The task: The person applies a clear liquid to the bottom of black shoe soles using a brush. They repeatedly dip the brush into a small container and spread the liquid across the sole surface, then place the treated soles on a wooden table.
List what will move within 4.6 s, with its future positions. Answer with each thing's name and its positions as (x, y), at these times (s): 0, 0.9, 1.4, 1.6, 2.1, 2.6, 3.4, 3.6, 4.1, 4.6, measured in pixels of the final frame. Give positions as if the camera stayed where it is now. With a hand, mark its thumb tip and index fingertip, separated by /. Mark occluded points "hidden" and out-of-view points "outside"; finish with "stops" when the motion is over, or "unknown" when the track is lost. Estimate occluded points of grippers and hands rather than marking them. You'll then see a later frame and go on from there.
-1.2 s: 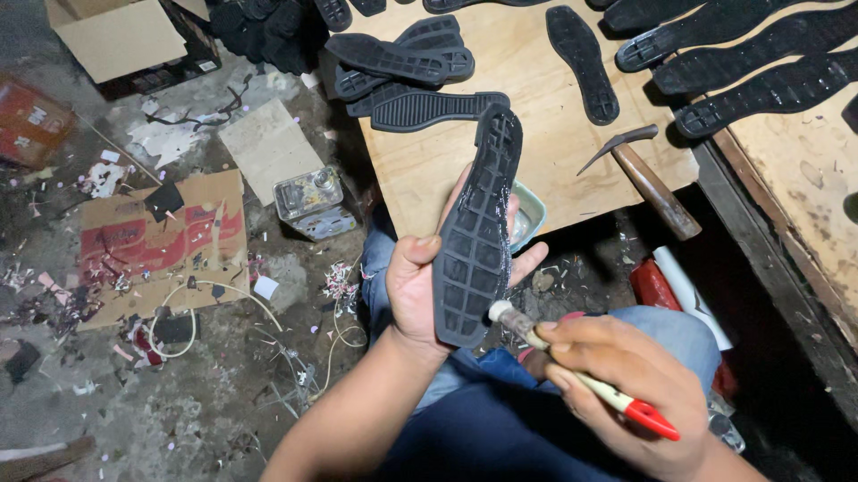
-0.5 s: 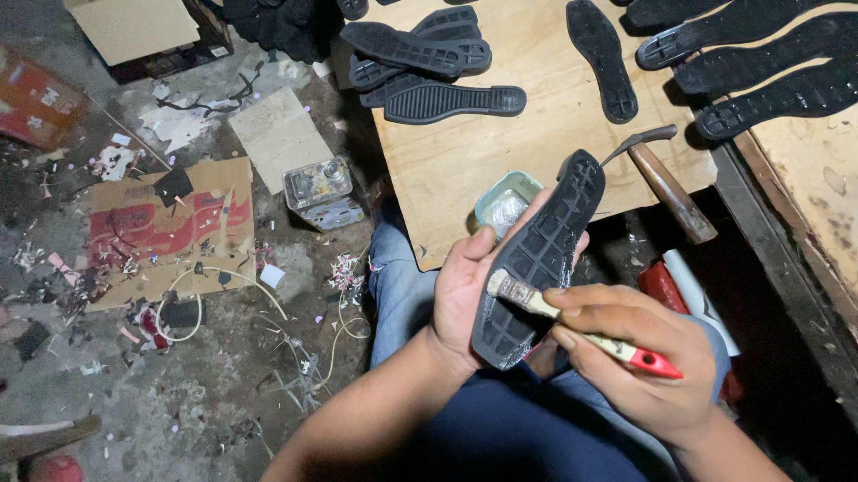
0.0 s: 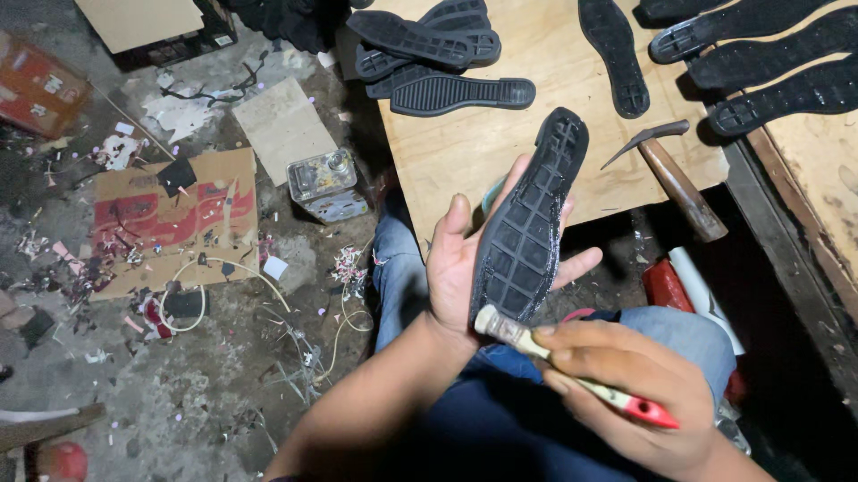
black rubber shoe sole: (528, 222) (459, 216) (450, 237) (458, 238) (426, 237) (502, 244) (515, 255) (502, 248) (504, 228) (460, 212)
brush with cream and red handle: (574, 370) (618, 241) (533, 205) (536, 212) (622, 201) (587, 243) (585, 251) (543, 316) (530, 362) (585, 341)
left hand: (454, 198)/(526, 160) (404, 205)/(464, 168) (421, 226)/(436, 187) (432, 225)/(442, 189) (376, 237)/(415, 183) (432, 246)/(495, 181) (425, 234)/(511, 190) (410, 221)/(497, 182) (405, 198)/(497, 159) (366, 190)/(452, 144)
right hand: (557, 388)/(559, 364) (597, 256)/(597, 231) (530, 216)/(530, 196) (529, 222)/(533, 209) (620, 197)/(609, 191) (561, 247)/(575, 234) (558, 262)/(568, 241) (514, 327)/(523, 307) (515, 373)/(505, 351) (559, 341)/(551, 319)

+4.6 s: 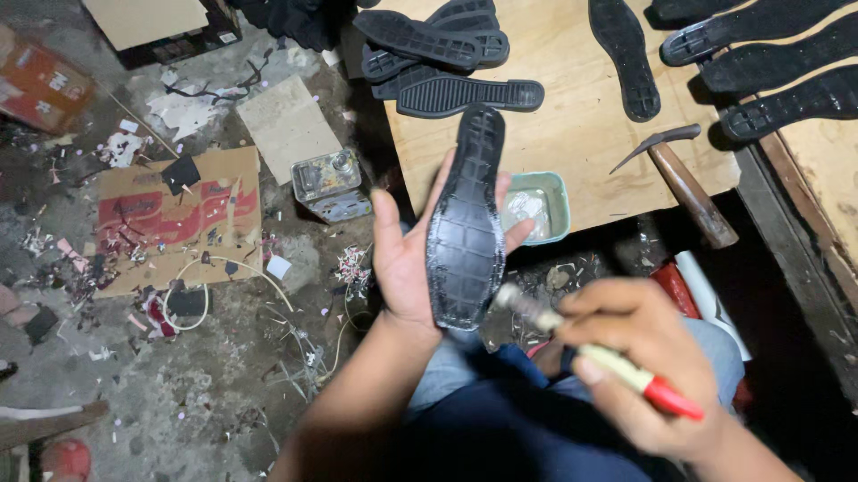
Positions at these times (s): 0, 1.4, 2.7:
black rubber shoe sole: (468, 218) (441, 269) (508, 270)
brush with cream and red handle: (597, 353) (629, 244) (573, 301)
left hand: (373, 195)/(461, 148) (367, 236)/(461, 205) (472, 229)/(522, 197)
right hand: (570, 353)/(562, 330) (628, 242)/(613, 230) (564, 319)/(551, 295)

